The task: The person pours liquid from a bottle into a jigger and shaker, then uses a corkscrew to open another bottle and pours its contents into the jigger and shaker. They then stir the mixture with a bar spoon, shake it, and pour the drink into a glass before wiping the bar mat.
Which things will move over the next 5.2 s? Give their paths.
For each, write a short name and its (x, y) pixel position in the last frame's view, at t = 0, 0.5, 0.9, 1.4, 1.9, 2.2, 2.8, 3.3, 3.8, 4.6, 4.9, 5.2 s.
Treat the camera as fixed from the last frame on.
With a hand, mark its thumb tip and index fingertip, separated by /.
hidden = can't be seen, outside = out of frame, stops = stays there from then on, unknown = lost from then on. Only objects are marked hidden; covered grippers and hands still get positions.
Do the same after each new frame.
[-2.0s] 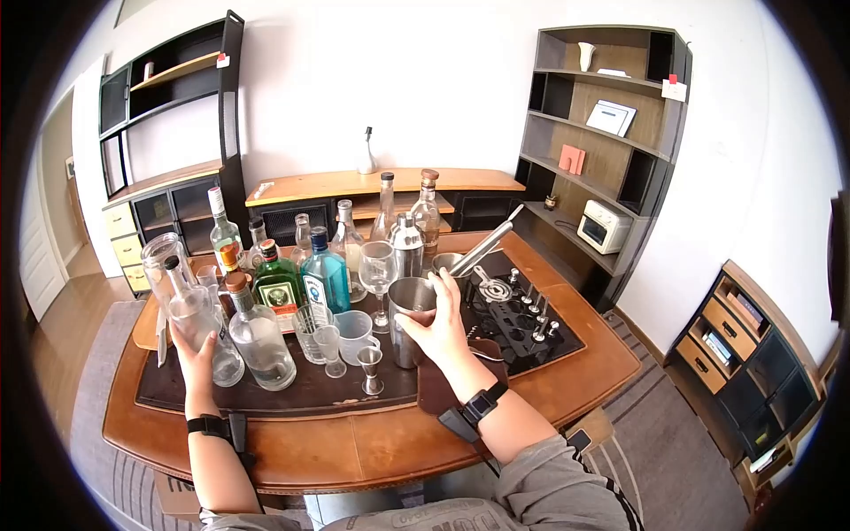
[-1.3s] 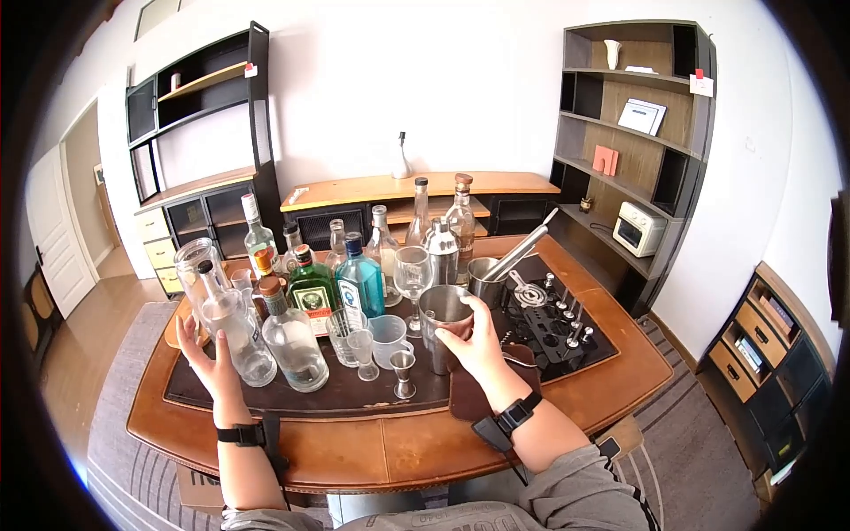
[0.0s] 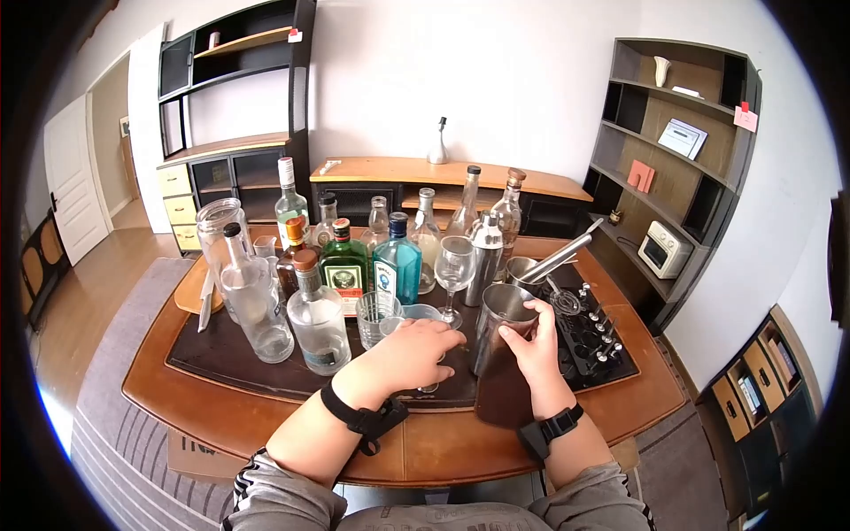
open steel mixing tin: (499, 327) (499, 348) (480, 362) (330, 386) (293, 395) (303, 394) (310, 391) (307, 391) (309, 390) stops
small steel jigger: (435, 369) (435, 369) (435, 369) (435, 369) (435, 369) (435, 369) (435, 369) (444, 371) (471, 342) (463, 340) stops
left hand: (448, 373)/(462, 340) (492, 395)/(475, 291) (482, 405)/(406, 291) (323, 397)/(271, 355) (300, 413)/(249, 375) (315, 415)/(270, 380) (323, 417)/(278, 384) (322, 417)/(277, 384) (319, 417)/(275, 380) (319, 416)/(274, 381) (319, 415)/(277, 380) (329, 410)/(286, 381)
right hand: (501, 332)/(525, 307) (505, 382)/(516, 324) (591, 297)/(594, 281) (559, 305)/(570, 287) (526, 321)/(539, 297) (522, 323)/(535, 299) (461, 368)/(461, 338) (447, 376)/(459, 368) (475, 348)/(477, 326) (469, 355)/(474, 318) stops

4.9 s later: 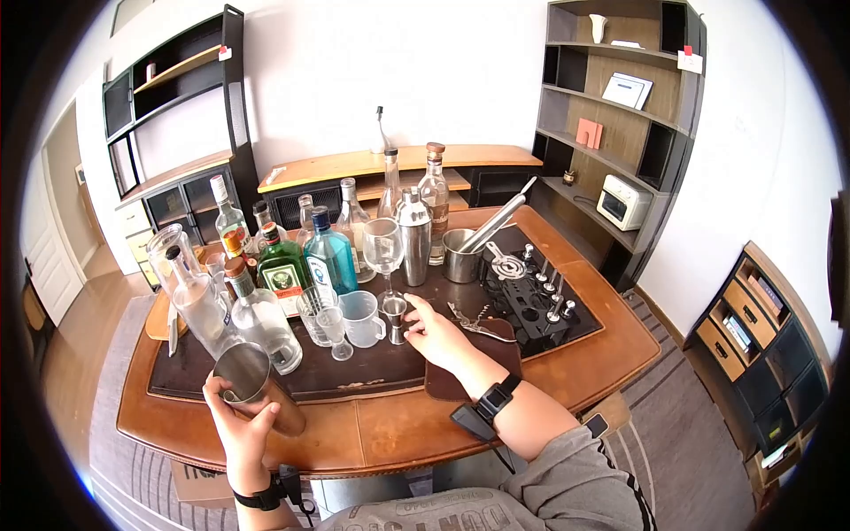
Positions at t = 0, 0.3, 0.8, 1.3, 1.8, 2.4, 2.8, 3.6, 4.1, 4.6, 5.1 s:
open steel mixing tin: (258, 385) (260, 385) (356, 341) (349, 342) (370, 341) (388, 321) (386, 323) (386, 324) (386, 324) (379, 322) (426, 322)
left hand: (271, 411)/(229, 382) (278, 404)/(235, 382) (381, 376)/(339, 342) (358, 363)/(332, 315) (267, 318)/(249, 296) (230, 307)/(220, 300) (244, 311)/(235, 302) (237, 312)/(237, 295) (241, 313)/(238, 298) (244, 312)/(241, 296) (249, 313)/(244, 296)
right hand: (407, 336)/(408, 296) (405, 339)/(406, 297) (410, 339)/(411, 298) (383, 379)/(379, 320) (376, 372)/(388, 316) (392, 348)/(409, 297) (386, 351)/(404, 299) (545, 327)/(551, 304) (452, 380)/(456, 334) (368, 326)/(395, 303) (421, 308)/(449, 287)

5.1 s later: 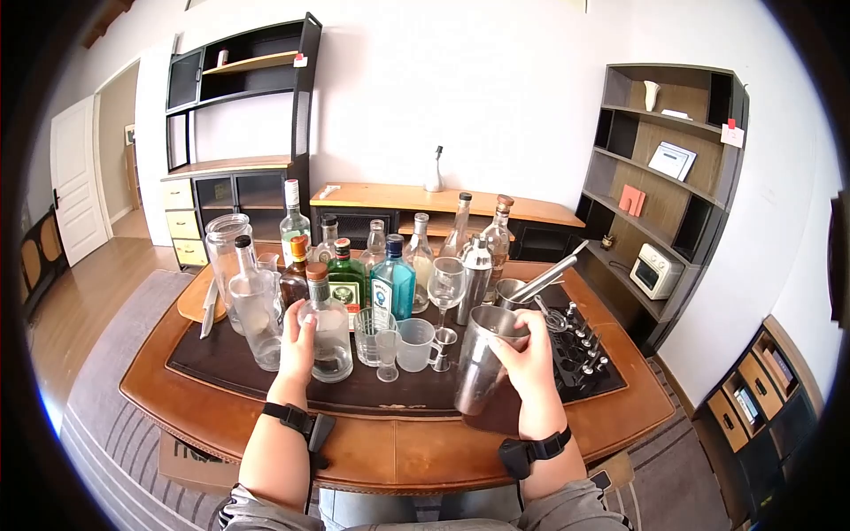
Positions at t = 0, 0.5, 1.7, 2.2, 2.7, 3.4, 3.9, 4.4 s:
open steel mixing tin: (487, 357) (502, 354) (437, 363) (435, 359) stops
steel cocktail shaker body: (473, 293) (473, 293) (473, 293) (473, 293) (473, 293) (476, 297) (484, 299) (537, 336)
domed steel shaker lid: (478, 256) (478, 256) (478, 256) (478, 256) (478, 256) (483, 258) (517, 268) (592, 299)
left hand: (309, 318)/(304, 302) (313, 319)/(304, 302) (330, 337)/(308, 306) (328, 336)/(309, 307) (326, 336)/(308, 308) (326, 337)/(310, 309) (324, 336)/(311, 310) (320, 343)/(306, 312)
right hand: (487, 343)/(515, 329) (506, 340)/(536, 326) (436, 367)/(461, 335) (443, 363)/(457, 319) (477, 240)/(494, 225) (478, 246)/(485, 244) (520, 258)/(526, 256) (603, 292)/(603, 277)

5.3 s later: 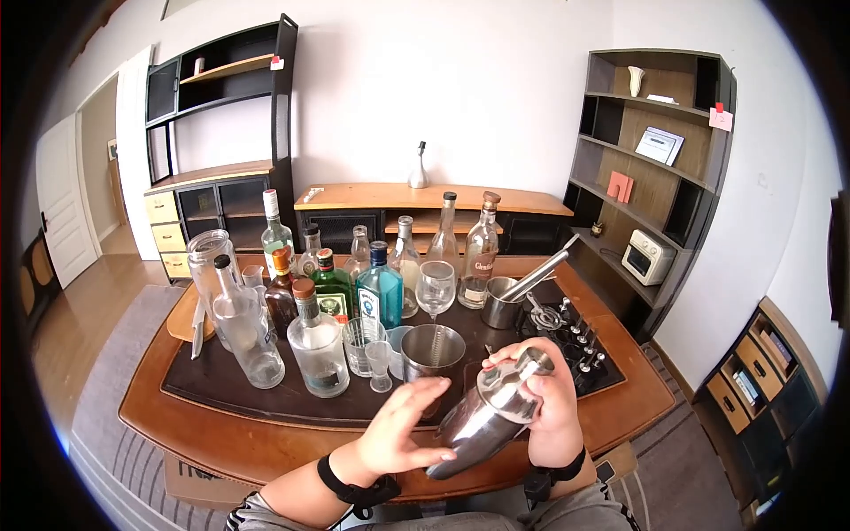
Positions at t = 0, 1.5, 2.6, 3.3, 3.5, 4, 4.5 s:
open steel mixing tin: (432, 358) (423, 370) (443, 372) (459, 362) stops
steel cocktail shaker body: (471, 430) (509, 370) (505, 379) (497, 409) (485, 421) (475, 421) (417, 393)
domed steel shaker lid: (515, 381) (550, 327) (541, 333) (532, 358) (526, 376) (510, 376) (517, 349)
left hand: (453, 454)/(440, 379) (409, 379)/(357, 320) (429, 393)/(393, 348) (433, 387)/(386, 328) (468, 446)/(447, 368) (479, 458)/(458, 370) (437, 452)/(371, 348)
right hand: (531, 379)/(518, 353) (550, 316)/(553, 310) (540, 323)/(543, 314) (527, 350)/(527, 334) (526, 368)/(519, 347) (521, 351)/(505, 344) (519, 325)/(518, 326)

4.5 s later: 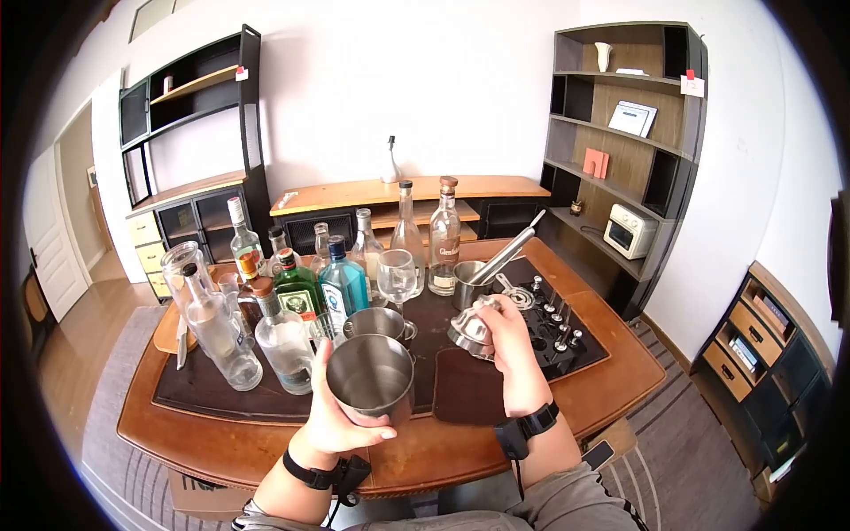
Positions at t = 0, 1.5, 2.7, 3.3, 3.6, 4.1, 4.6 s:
open steel mixing tin: (375, 328) (357, 350) (347, 387) (313, 377) (249, 365) (219, 304) (191, 327)
steel cocktail shaker body: (372, 381) (302, 346) (392, 395) (388, 389) (382, 387) (370, 377) (363, 375)
domed steel shaker lid: (474, 331) (465, 378) stops
left hand: (392, 439)/(321, 337) (330, 368)/(255, 305) (405, 428)/(379, 337) (404, 423)/(370, 333) (401, 421)/(357, 330) (391, 413)/(333, 321) (388, 407)/(326, 320)
right hand: (478, 306)/(478, 308) (389, 375)/(420, 315) (479, 381)/(431, 324) (470, 354)/(406, 319) (440, 329)/(381, 323) (418, 284)/(357, 296) (409, 305)/(357, 311)

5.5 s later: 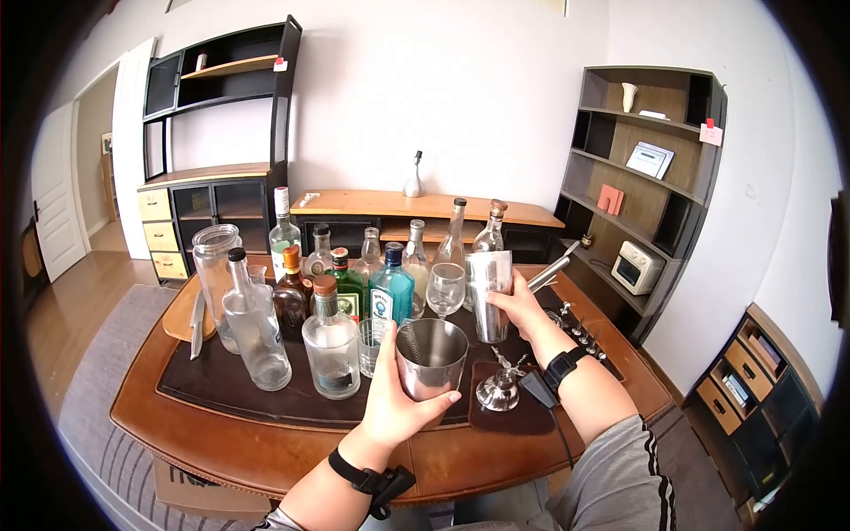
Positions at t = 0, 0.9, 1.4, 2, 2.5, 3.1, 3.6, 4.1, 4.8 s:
open steel mixing tin: (490, 295) (485, 298) (481, 306) (476, 302) (479, 303) (485, 305) (519, 289) stops
steel cocktail shaker body: (430, 362) (443, 368) (441, 367) (438, 366) (437, 365) (440, 367) (443, 369) (463, 393) (454, 390)
domed steel shaker lid: (498, 392) (498, 392) (498, 392) (498, 392) (498, 392) (498, 392) (488, 391) (472, 346) (460, 359)
left hand: (456, 397)/(388, 324) (463, 408)/(402, 331) (461, 407)/(401, 329) (461, 405)/(398, 328) (455, 404)/(394, 326) (454, 403)/(399, 327) (461, 404)/(406, 330) (471, 427)/(429, 339) (470, 418)/(422, 337)
right hand: (486, 296)/(501, 266) (487, 312)/(502, 283) (485, 319)/(495, 297) (483, 321)/(492, 306) (480, 322)/(491, 309) (500, 322)/(507, 299) (483, 374)/(497, 367) (474, 309)/(476, 314) (465, 334)/(476, 330)

